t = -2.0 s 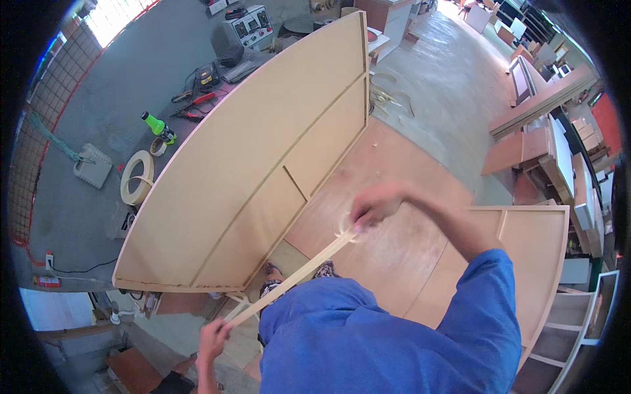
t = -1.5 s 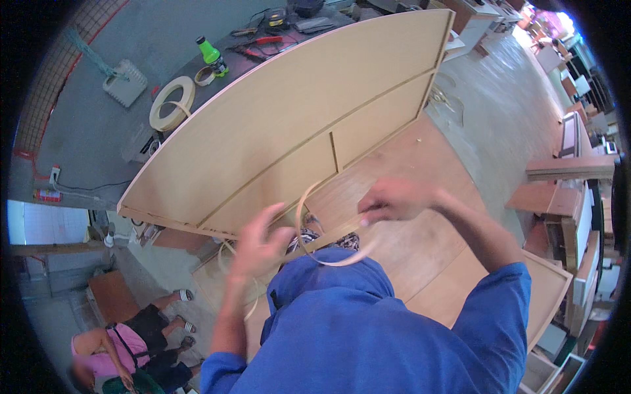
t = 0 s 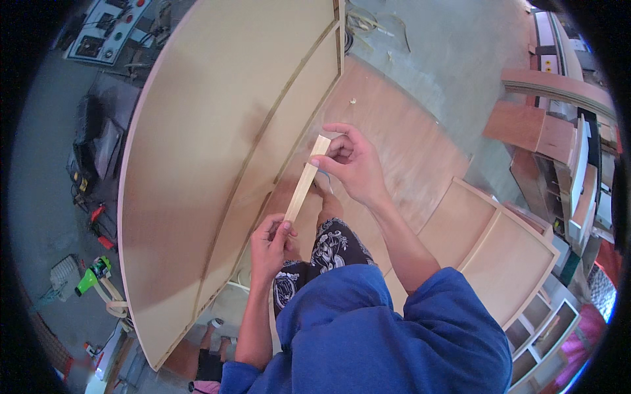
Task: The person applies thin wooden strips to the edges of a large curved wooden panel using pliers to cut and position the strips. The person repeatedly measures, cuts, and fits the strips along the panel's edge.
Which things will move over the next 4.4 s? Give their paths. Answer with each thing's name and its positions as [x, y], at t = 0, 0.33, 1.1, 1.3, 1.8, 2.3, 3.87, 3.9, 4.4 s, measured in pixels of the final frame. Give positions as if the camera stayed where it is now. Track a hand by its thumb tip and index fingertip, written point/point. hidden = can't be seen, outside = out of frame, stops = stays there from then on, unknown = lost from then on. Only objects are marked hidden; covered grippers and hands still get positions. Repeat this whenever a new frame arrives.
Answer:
thin wooden edging strip: [307, 179] [302, 159] [299, 117] [299, 104] [287, 101] [281, 97] [265, 124] [265, 124] [265, 119]
left hand: [288, 221]/[290, 218] [285, 206]/[287, 203] [282, 151]/[284, 152] [284, 147]/[286, 148] [264, 152]/[266, 152] [259, 151]/[250, 145] [222, 219]/[217, 214] stops
right hand: [315, 160]/[323, 131] [309, 134]/[311, 114] [302, 101]/[304, 97] [314, 51]/[316, 49] [317, 35]/[327, 30] [317, 33]/[326, 30] [322, 36]/[331, 32] [321, 37]/[330, 33] [317, 35]/[326, 30]

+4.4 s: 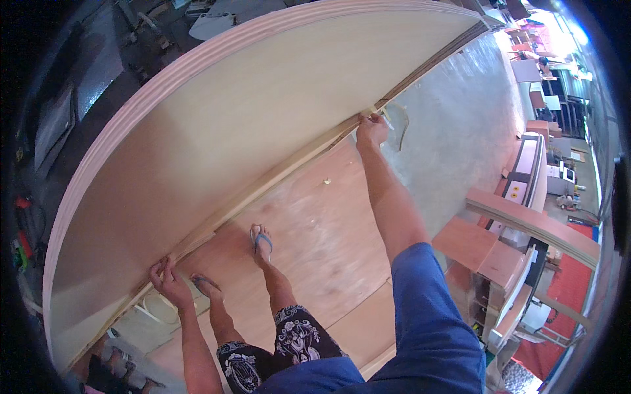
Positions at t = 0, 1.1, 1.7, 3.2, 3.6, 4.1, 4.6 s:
thin wooden edging strip: [268, 181] [192, 248] [190, 250] [162, 291] [143, 304] [140, 303] [142, 297]
left hand: [171, 265]/[168, 257] [191, 261]/[185, 253] [190, 257]/[180, 252] [139, 338]/[143, 341] [113, 346]/[115, 345] [107, 341]/[107, 341] [108, 331]/[108, 328]
right hand: [361, 116]/[371, 115] [200, 251]/[206, 251] [193, 242]/[199, 244] [232, 224]/[231, 217] [234, 211]/[235, 213] [249, 196]/[248, 195] [250, 195]/[249, 195]

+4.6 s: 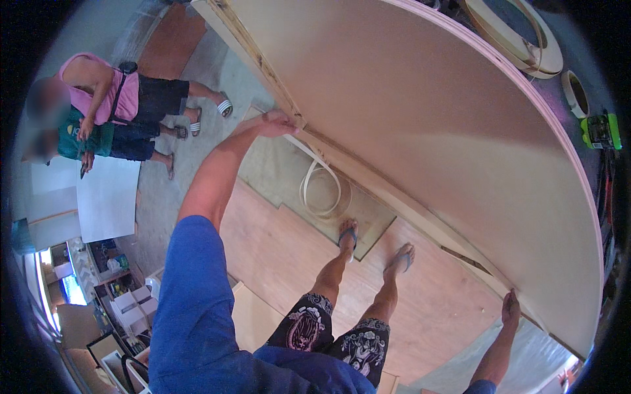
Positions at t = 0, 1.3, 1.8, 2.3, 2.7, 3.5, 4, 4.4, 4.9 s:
thin wooden edging strip: [404, 207] [421, 263] [389, 338] [433, 350] [405, 386] outside outside outside outside
red and black cutting snips: [608, 202] [608, 202] [599, 169] hidden outside outside outside outside outside
left hand: [297, 132]/[296, 129] [231, 250]/[225, 244] [221, 302]/[216, 297] [303, 354]/[289, 345] [360, 378]/[351, 368] outside outside outside outside
right hand: [514, 291]/[511, 288] outside [581, 180]/[602, 183] unknown

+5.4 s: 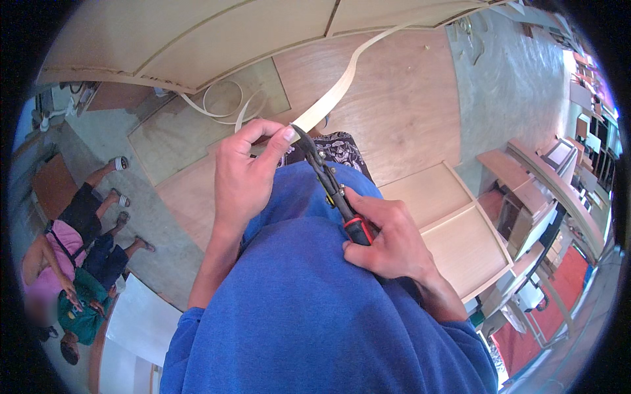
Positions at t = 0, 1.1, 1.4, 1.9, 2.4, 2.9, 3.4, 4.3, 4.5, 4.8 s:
thin wooden edging strip: [335, 95] [354, 98] [369, 78] [421, 73] [472, 103] [403, 108] [90, 242] outside outside outside
red and black cutting snips: [337, 195] [344, 202] [416, 196] [422, 156] [409, 112] outside [143, 142] hidden hidden hidden
left hand: [289, 130]/[289, 137] [289, 151]/[318, 130] [298, 137]/[328, 107] [309, 131]/[342, 107] [239, 228]/[267, 222] [77, 321]/[74, 310] [65, 334]/[59, 307] [196, 118]/[180, 103] [218, 57]/[214, 55] outside
right hand: [353, 247]/[345, 190] [363, 245]/[357, 197] [407, 244]/[407, 191] [415, 178]/[421, 152] [417, 171]/[397, 104] outside/[436, 310] [145, 221]/[155, 115] unknown

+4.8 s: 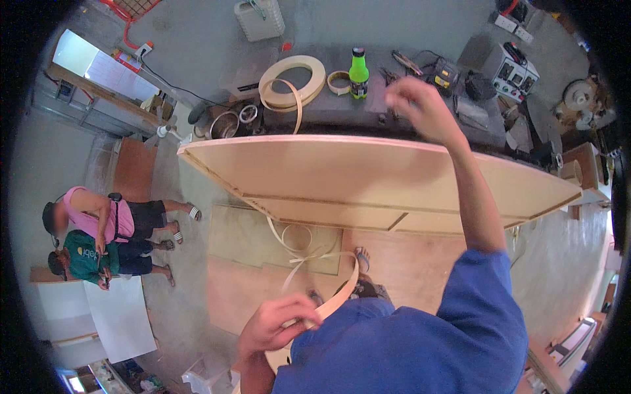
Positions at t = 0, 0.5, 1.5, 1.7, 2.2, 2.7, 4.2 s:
thin wooden edging strip: [340, 295] [372, 339] outside outside outside outside outside
left hand: [311, 325]/[317, 320] [362, 312]/[368, 303] outside outside outside outside outside
right hand: [382, 113]/[385, 105] [374, 345]/[376, 340] outside outside outside outside outside

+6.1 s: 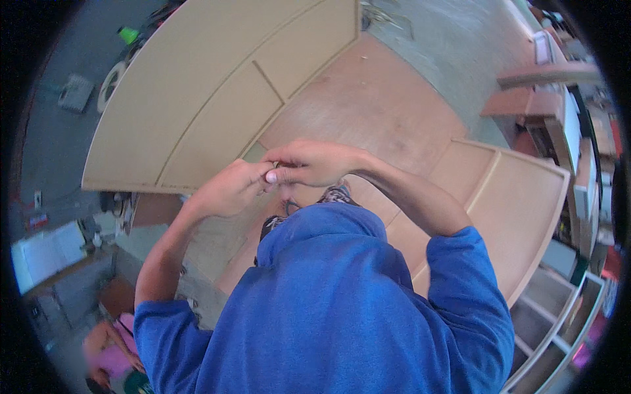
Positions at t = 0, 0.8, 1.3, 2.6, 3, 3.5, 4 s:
thin wooden edging strip: [275, 169] [264, 163] [216, 189] [273, 190] [253, 177] [226, 175] [208, 183]
left hand: [282, 175]/[269, 188] [210, 206]/[212, 219] [176, 184]/[182, 185] [209, 207]/[208, 198] [188, 207]/[185, 199] [169, 207]/[169, 200] [152, 208]/[154, 202]
right hand: [272, 181]/[270, 177] [353, 108]/[322, 97] [232, 185]/[248, 187] [343, 173]/[351, 175] [331, 148]/[339, 150] [302, 138]/[312, 140] [277, 150]/[286, 149]

